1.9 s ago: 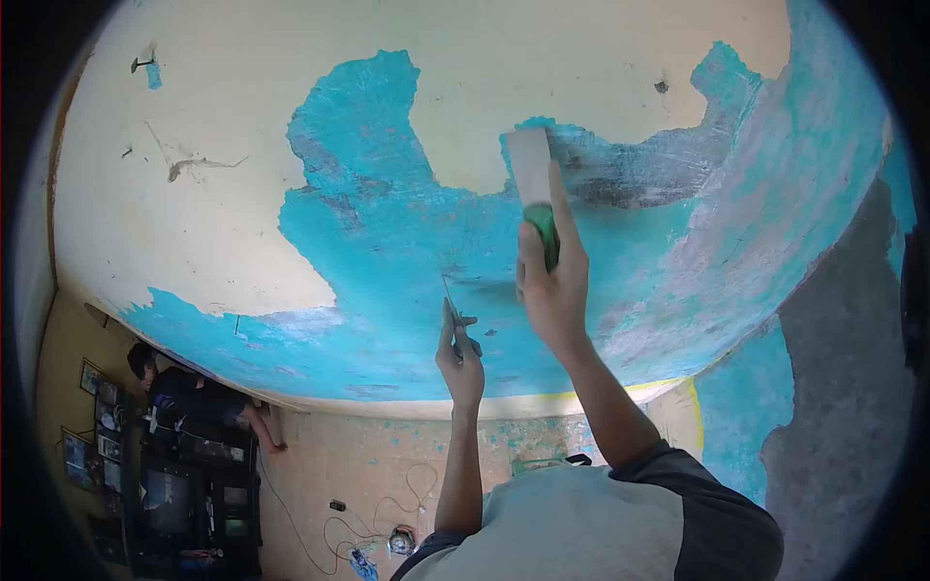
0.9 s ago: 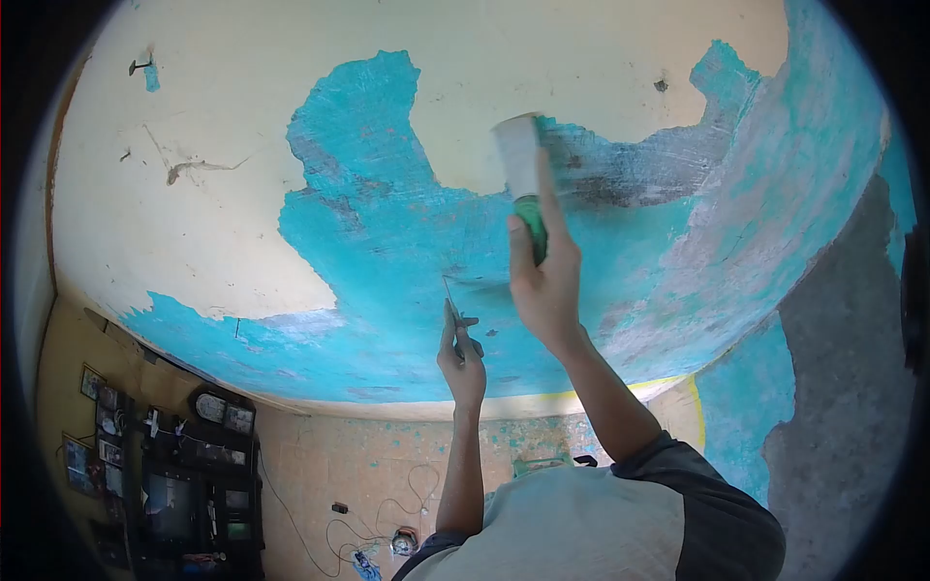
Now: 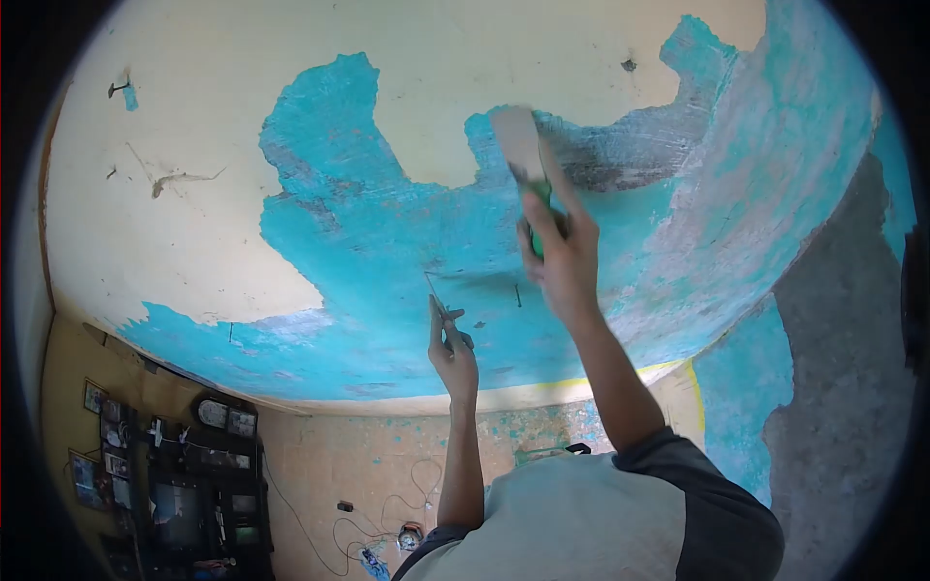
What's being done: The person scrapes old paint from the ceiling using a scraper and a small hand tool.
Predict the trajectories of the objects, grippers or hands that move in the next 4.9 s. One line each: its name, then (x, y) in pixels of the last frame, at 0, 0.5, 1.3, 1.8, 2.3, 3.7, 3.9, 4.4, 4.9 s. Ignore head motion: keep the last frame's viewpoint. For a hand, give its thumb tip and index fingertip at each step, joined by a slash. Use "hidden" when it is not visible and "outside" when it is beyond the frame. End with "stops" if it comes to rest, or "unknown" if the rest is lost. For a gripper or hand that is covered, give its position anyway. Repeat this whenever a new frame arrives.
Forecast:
green-handled paint scraper: (532, 179) (542, 196) (562, 201) (571, 175) (591, 174) (616, 196) (591, 169) (587, 182) (614, 180)
small thin metal hand tool: (442, 314) (473, 294) stops
left hand: (447, 321)/(432, 295) (477, 306)/(461, 277) stops
right hand: (533, 184)/(542, 140) (539, 204)/(546, 164) (562, 206)/(565, 170) (572, 187)/(571, 153) (598, 182)/(591, 153) (622, 202)/(615, 173) (599, 174)/(590, 145) (591, 189)/(586, 160) (620, 194)/(614, 167)

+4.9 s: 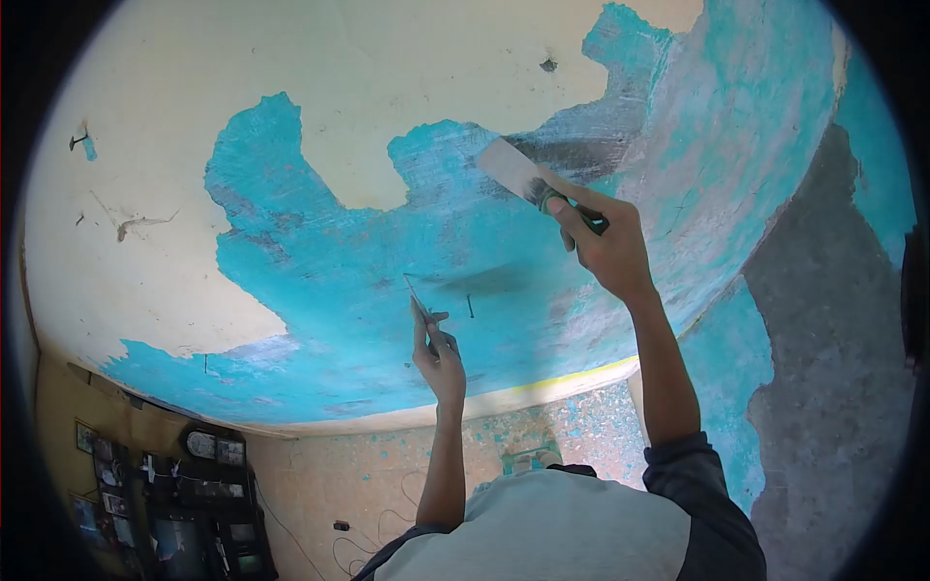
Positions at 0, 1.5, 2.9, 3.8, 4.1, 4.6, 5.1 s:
green-handled paint scraper: (543, 190) (527, 187) (517, 183) (488, 164) (518, 173) (505, 176) (469, 165)
right hand: (549, 204)/(543, 176) (533, 192)/(526, 159) (524, 188)/(517, 156) (493, 173)/(483, 144) (526, 180)/(514, 150) (502, 181)/(495, 152) (477, 172)/(471, 140)

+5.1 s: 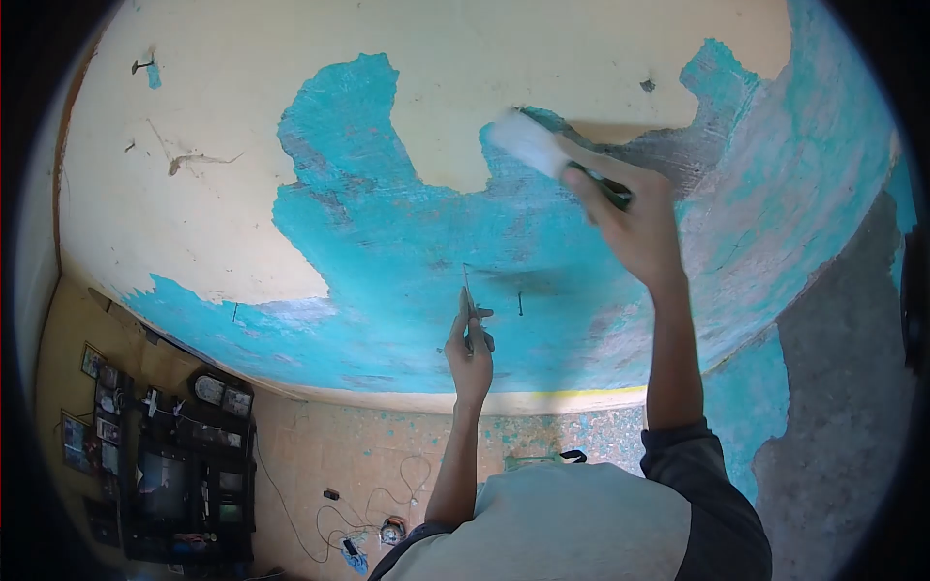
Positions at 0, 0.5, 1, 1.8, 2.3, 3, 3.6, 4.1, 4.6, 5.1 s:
green-handled paint scraper: (561, 166) (551, 181) (525, 177) (532, 191) (532, 189) (528, 174) (523, 183) (523, 210) (517, 172) (528, 183)
right hand: (569, 174)/(566, 142) (555, 189)/(555, 159) (530, 186)/(529, 154) (528, 220)/(547, 169) (527, 216)/(549, 172) (520, 201)/(542, 152) (514, 208)/(536, 163) (516, 231)/(538, 186) (512, 197)/(530, 148) (526, 201)/(535, 161)

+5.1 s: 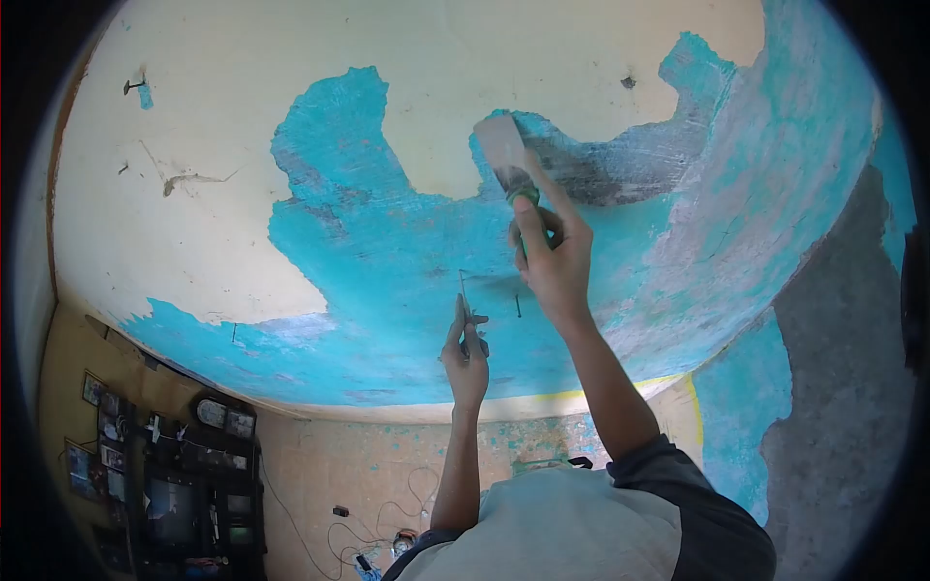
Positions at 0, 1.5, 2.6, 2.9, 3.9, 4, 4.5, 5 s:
green-handled paint scraper: (519, 184) (543, 175) (557, 189) (556, 223) (580, 144) (579, 155) (564, 217) (554, 223)
right hand: (518, 202)/(524, 163) (555, 190)/(550, 157) (564, 199)/(560, 168) (560, 233)/(559, 201) (594, 155)/(586, 129) (592, 170)/(586, 141) (571, 226)/(570, 197) (561, 230)/(563, 199)

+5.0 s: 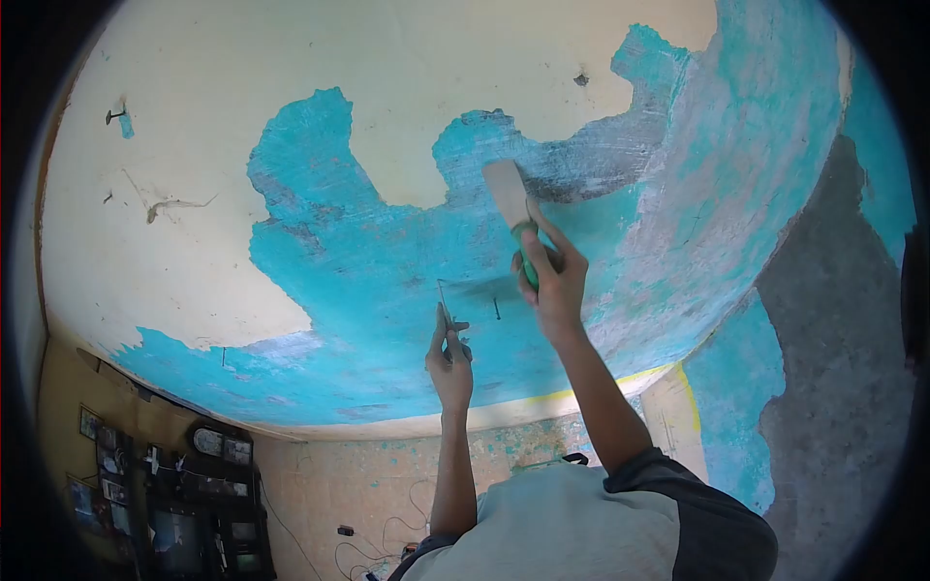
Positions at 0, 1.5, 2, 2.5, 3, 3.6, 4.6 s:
green-handled paint scraper: (520, 222) (514, 187) (526, 221) (535, 216) (534, 197) (536, 210) (535, 214)
right hand: (527, 228)/(528, 199) (518, 200)/(519, 166) (528, 230)/(532, 198) (538, 227)/(541, 196) (542, 210)/(541, 180) (537, 222)/(541, 192) (539, 221)/(539, 194)

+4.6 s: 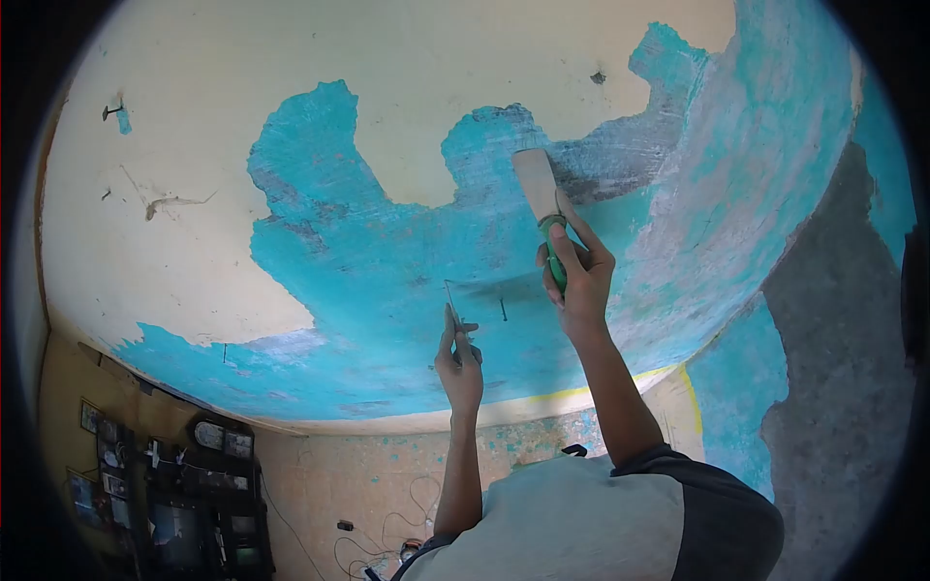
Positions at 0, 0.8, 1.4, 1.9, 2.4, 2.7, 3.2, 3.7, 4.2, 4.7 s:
green-handled paint scraper: (548, 216) (550, 217) (551, 208) (550, 213) (545, 182) (538, 258) (542, 359) (533, 391) (533, 417) (505, 405)
small thin metal hand tool: (456, 321) (456, 323) (457, 322) (458, 321) (456, 321) (462, 327) (524, 378) (534, 403) (535, 387) (562, 339)
left hand: (458, 333)/(448, 305) (461, 331)/(450, 305) (463, 331)/(451, 307) (463, 331)/(451, 305) (459, 332)/(449, 308) (464, 337)/(447, 313) (534, 374)/(531, 366) (528, 394)/(540, 386) (519, 411)/(541, 415) (496, 398)/(516, 395)
right hand: (552, 224)/(552, 195) (557, 227)/(555, 197) (558, 217)/(550, 190) (557, 221)/(552, 194) (553, 191)/(548, 159) (545, 270)/(539, 240) (563, 367)/(554, 337) (549, 404)/(542, 366) (541, 392)/(524, 399) (571, 328)/(557, 333)

